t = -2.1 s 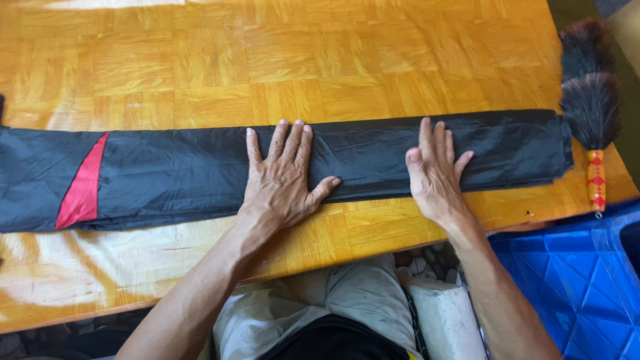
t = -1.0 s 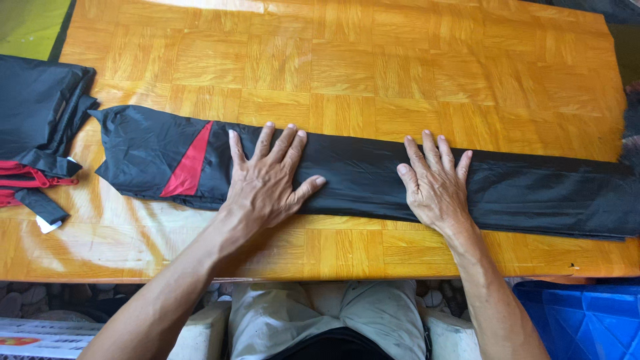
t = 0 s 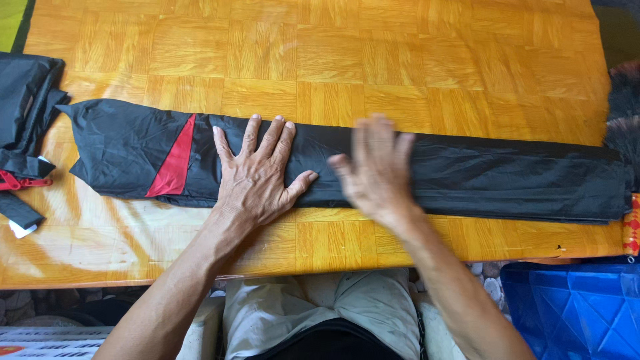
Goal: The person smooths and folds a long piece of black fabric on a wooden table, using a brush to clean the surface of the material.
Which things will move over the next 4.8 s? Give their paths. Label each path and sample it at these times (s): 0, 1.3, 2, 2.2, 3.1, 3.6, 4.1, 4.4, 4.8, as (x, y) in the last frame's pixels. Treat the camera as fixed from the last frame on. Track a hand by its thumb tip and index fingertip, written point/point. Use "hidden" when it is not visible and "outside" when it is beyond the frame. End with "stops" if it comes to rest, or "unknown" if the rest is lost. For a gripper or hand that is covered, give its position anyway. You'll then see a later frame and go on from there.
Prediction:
left hand: (310, 175)/(292, 124) (260, 154)/(229, 114) (225, 149)/(211, 113) (223, 155)/(208, 117) (186, 145)/(170, 115) (189, 144)/(173, 110) (187, 151)/(148, 107) (189, 150)/(132, 103) (187, 149)/(112, 104)
right hand: (332, 158)/(358, 125) (282, 159)/(286, 124) (217, 181)/(216, 130) (217, 182)/(217, 133) (185, 195)/(185, 130) stops

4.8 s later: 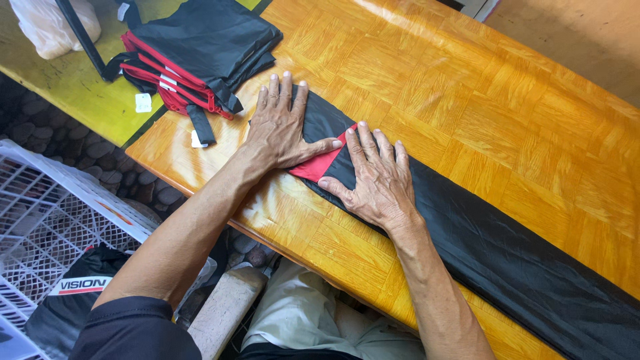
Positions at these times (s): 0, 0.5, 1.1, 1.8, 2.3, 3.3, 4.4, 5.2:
long black fabric with red patch: (456, 226) (456, 226) (456, 226) (456, 226) (456, 226) (456, 226) (481, 239) (462, 228)
left hand: (339, 147)/(304, 84) (336, 141)/(332, 86) (369, 190)/(375, 137) (432, 243)/(446, 183) (457, 247)/(457, 186) (637, 358)/(637, 344) outside outside
right hand: (320, 181)/(349, 131) (315, 192)/(350, 130) (360, 224)/(401, 158) (425, 260)/(467, 199) (535, 303)/(591, 267) outside outside outside

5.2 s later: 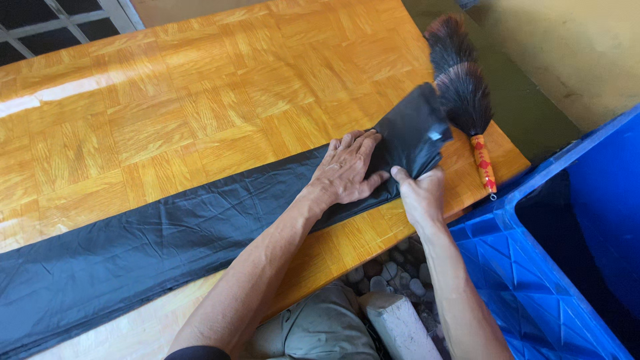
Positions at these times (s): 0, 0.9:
long black fabric with red patch: (200, 226) (176, 241)
left hand: (385, 173)/(379, 137) (325, 121)/(339, 108)
right hand: (395, 171)/(405, 155) (335, 142)/(343, 123)

